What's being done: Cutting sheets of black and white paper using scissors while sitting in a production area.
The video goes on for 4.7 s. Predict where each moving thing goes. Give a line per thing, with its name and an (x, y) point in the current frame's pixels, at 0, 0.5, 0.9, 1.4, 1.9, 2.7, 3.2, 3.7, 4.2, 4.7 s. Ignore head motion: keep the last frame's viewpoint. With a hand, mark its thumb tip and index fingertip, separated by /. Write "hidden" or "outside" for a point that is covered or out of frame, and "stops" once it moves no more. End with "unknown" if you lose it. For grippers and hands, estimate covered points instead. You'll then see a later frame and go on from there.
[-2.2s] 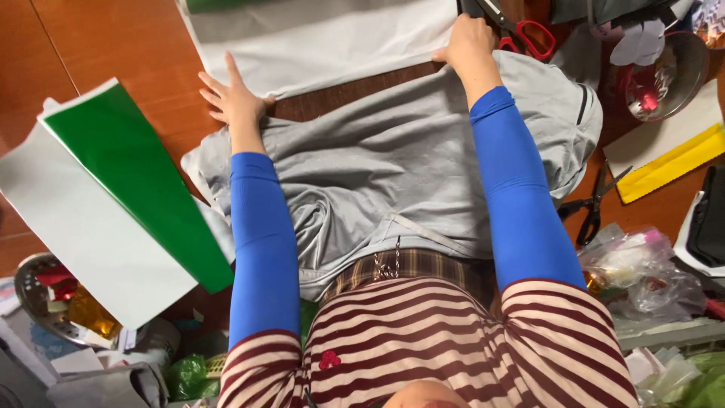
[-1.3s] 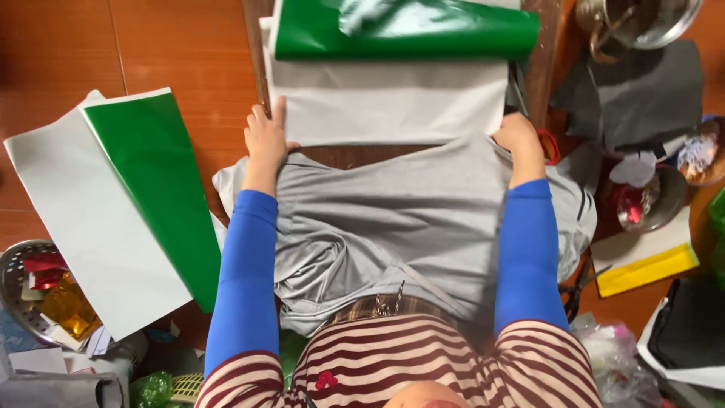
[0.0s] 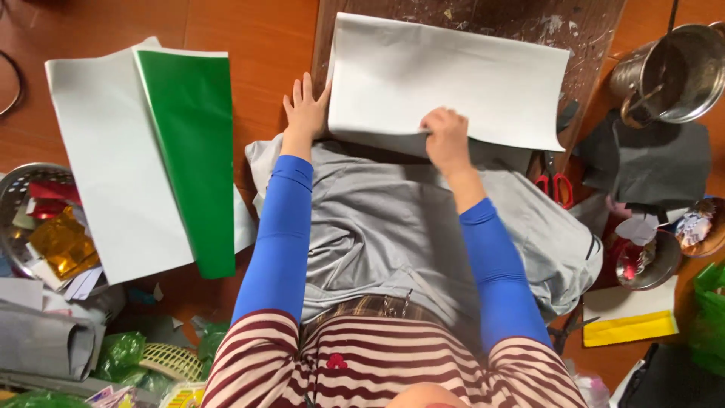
large white paper sheet with green reverse: (445, 84) (451, 82) (453, 90) (433, 89) (426, 101) (435, 96) (434, 85) (427, 82) (431, 88) (421, 95)
left hand: (318, 108)/(331, 73) (338, 94)/(328, 85) (328, 95)/(327, 88) (334, 109)/(327, 103) (331, 113)/(321, 105) (326, 112)/(318, 93) (312, 113)/(309, 63) (314, 112)/(311, 63) (313, 113)/(306, 67) (320, 118)/(306, 85)
right hand: (431, 127)/(424, 123) (415, 123)/(413, 123) (418, 125)/(415, 122) (419, 129)/(418, 123) (506, 148)/(513, 148) (527, 143)/(534, 135) (411, 39)/(432, 3) (518, 48)/(553, 27) (310, 30)/outside (401, 146)/(417, 121)

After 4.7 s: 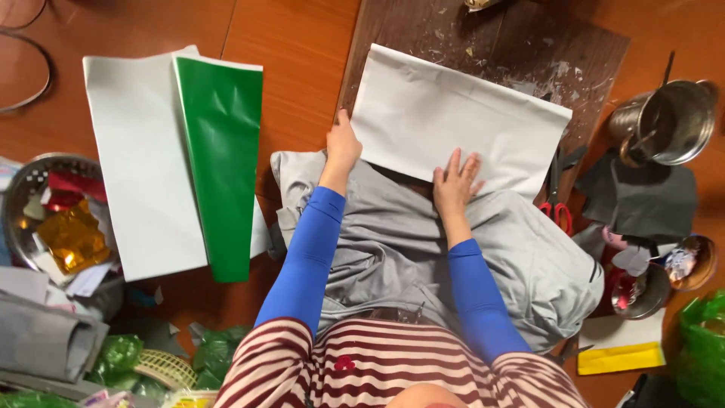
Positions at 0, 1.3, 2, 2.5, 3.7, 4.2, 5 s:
large white paper sheet with green reverse: (455, 122) (460, 118) (448, 129) (456, 132) (455, 127) (461, 118) (462, 104)
black-handled pinking shears: hidden (547, 328) (625, 317) (380, 199) (380, 171) (385, 154) (387, 138)
left hand: (352, 139)/(342, 107) (337, 125)/(339, 102) (357, 124)/(354, 98) (369, 128)/(364, 97) (366, 130)/(353, 86) (370, 105)/(352, 68) (371, 103)/(360, 56)
right hand: (433, 170)/(450, 147) (526, 336)/(561, 336) (600, 320)/(602, 312) (391, 199)/(368, 204) (376, 172)/(371, 182) (368, 157)/(368, 166) (375, 138)/(372, 147)

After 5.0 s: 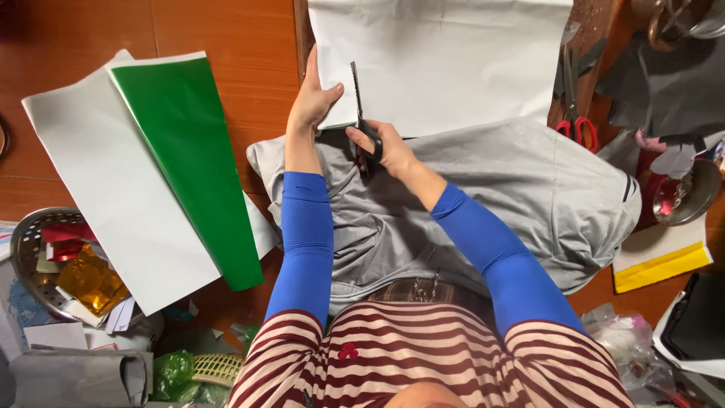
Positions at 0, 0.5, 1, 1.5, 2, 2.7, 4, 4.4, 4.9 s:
large white paper sheet with green reverse: (436, 62) (435, 63) (438, 58) (443, 60) (451, 70) (453, 83) (453, 85) (448, 77) (443, 77)
black-handled pinking shears: (361, 121) (357, 97) (352, 72) (354, 45) (378, 84) (432, 162) (393, 150) (391, 126) (386, 115)
white zigzag-edged paper strip: hidden hidden hidden (334, 58) (287, 57) (275, 79) stops
left hand: (344, 86)/(320, 41) (345, 93)/(321, 46) (339, 93)/(318, 45) (340, 98)/(321, 53) (301, 90)/(270, 53) (369, 108)/(350, 107) (380, 113)/(368, 90) (378, 108)/(365, 83) (366, 99)/(343, 59)
right hand: (349, 125)/(351, 133) (340, 105)/(345, 110) (334, 90)/(354, 51) (334, 59)/(355, 22) (368, 110)/(384, 70) (424, 173)/(435, 147) (377, 166)/(396, 134) (382, 134)/(383, 112) (380, 124)/(383, 107)

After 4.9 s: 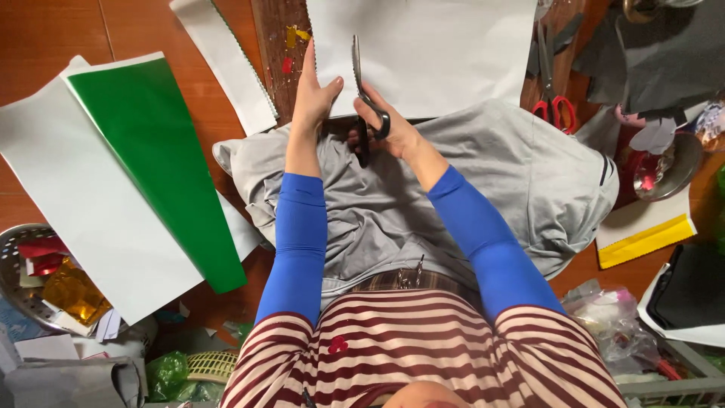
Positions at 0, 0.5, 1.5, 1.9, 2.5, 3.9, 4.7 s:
large white paper sheet with green reverse: (419, 57) (420, 42) (428, 44) (433, 39) (430, 47) (421, 67) (421, 54)
black-handled pinking shears: (362, 100) (362, 77) (359, 54) (360, 32) (413, 137) (377, 135) (380, 106)
white zigzag-edged paper strip: hidden hidden hidden (335, 40) (221, 73) stops
left hand: (341, 83)/(314, 40) (344, 84)/(317, 40) (342, 95)/(314, 41) (348, 92)/(316, 41) (311, 82)/(293, 65) (361, 91)/(336, 58) (357, 92)/(331, 46)
right hand: (356, 110)/(359, 91) (352, 97)/(356, 67) (346, 73)/(366, 28) (340, 54)/(364, 9) (412, 152)/(419, 120) (362, 150)/(378, 116) (372, 118)/(378, 92)

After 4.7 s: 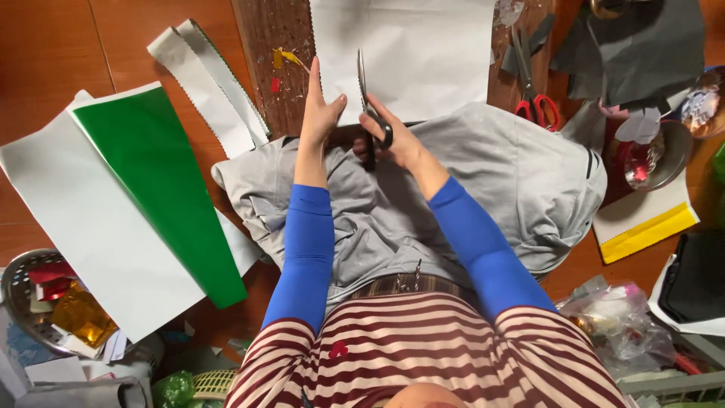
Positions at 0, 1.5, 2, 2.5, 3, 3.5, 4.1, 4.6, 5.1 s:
large white paper sheet with green reverse: (403, 57) (407, 50) (412, 49) (426, 45) (426, 45) (419, 62) (420, 77) (424, 72) (424, 44)
black-handled pinking shears: (367, 109) (357, 67) (356, 45) (350, 25) (432, 148) (425, 163) (405, 148) (404, 138) (400, 110)
white zigzag-edged paper strip: hidden hidden (336, 49) (327, 44) (215, 96) stops
left hand: (345, 98)/(317, 56) (341, 102)/(320, 60) (344, 101)/(321, 60) (332, 96)/(306, 59) (319, 100)/(296, 78) (371, 97)/(363, 95) (382, 99)/(370, 86) (386, 102)/(367, 74) (387, 97)/(372, 73)
right hand: (359, 120)/(365, 96) (343, 86)/(361, 49) (337, 64)/(359, 26) (333, 46)/(352, 9) (424, 161)/(432, 126) (413, 184)/(420, 146) (403, 153)/(402, 132) (392, 152)/(400, 117) (386, 127)/(397, 93)

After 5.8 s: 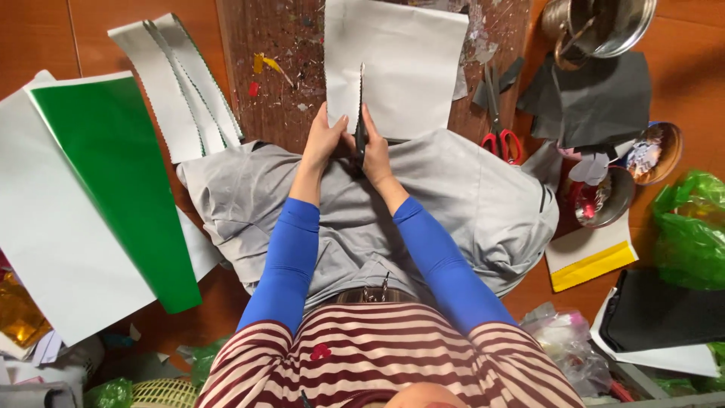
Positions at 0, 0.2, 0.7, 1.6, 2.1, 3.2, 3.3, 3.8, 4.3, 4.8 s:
large white paper sheet with green reverse: (393, 70) (394, 76) (396, 77) (409, 76) (420, 87) (411, 87) (404, 91) (377, 108) (369, 104) (378, 102)
black-handled pinking shears: (360, 119) (366, 120) (367, 108) (370, 63) (397, 116) (415, 137) (408, 146) (371, 171) (366, 169) (373, 165)
white zigzag-edged paper strip: hidden hidden hidden (350, 76) (205, 69) (183, 111) stops
left hand: (347, 118)/(342, 97) (348, 121)/(328, 82) (347, 125)/(327, 88) (352, 129)/(335, 90) (233, 125)/(190, 91) (381, 135)/(370, 125) (371, 134)/(364, 122) (354, 135)/(344, 114) (352, 139)/(337, 109) (350, 125)/(332, 99)
right hand: (344, 134)/(366, 102) (353, 129)/(365, 99) (354, 119)/(371, 88) (350, 76)/(375, 43) (384, 127)/(401, 93) (398, 138)/(404, 141) (393, 152)/(399, 149) (363, 185)/(372, 152) (358, 177)/(365, 150) (358, 173)/(369, 145)

